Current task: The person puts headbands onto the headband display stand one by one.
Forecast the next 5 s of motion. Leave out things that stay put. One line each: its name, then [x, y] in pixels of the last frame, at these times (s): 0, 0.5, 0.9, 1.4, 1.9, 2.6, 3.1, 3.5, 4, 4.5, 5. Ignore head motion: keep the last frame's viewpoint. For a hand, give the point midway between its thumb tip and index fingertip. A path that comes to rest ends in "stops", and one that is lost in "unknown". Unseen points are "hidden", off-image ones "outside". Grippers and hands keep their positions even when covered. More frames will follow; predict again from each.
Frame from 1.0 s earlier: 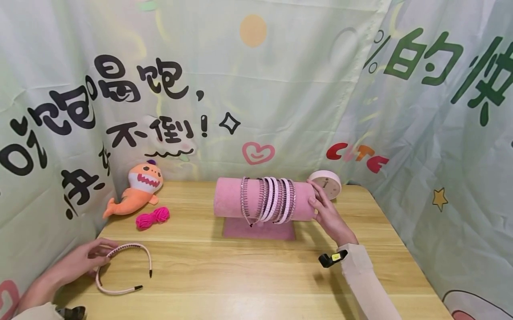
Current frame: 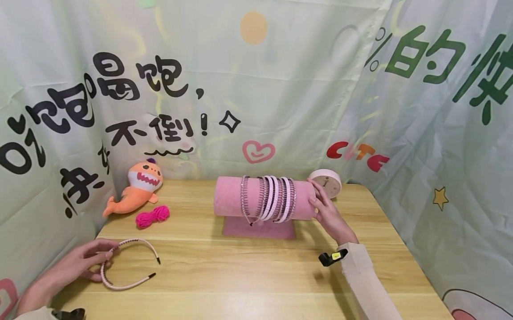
pale pink toothed headband: [129, 264] [132, 261] [133, 252] [134, 248] [136, 245] [145, 233] [165, 216] [184, 207] [203, 200] [213, 198] [217, 196]
left hand: [119, 252] [119, 251] [117, 243] [119, 235] [121, 231] [133, 217] [156, 201] [177, 191] [201, 185] [213, 182] [220, 179]

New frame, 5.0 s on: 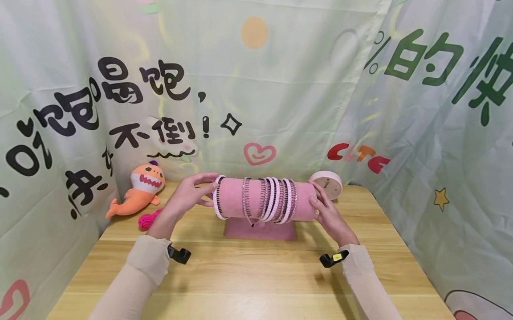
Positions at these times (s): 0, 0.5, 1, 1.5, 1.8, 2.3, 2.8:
pale pink toothed headband: [219, 197] [220, 197] [223, 197] [223, 197] [229, 197] [236, 197] [239, 198]
left hand: [222, 181] [224, 180] [225, 181] [225, 187] [232, 187] [239, 186] [242, 187]

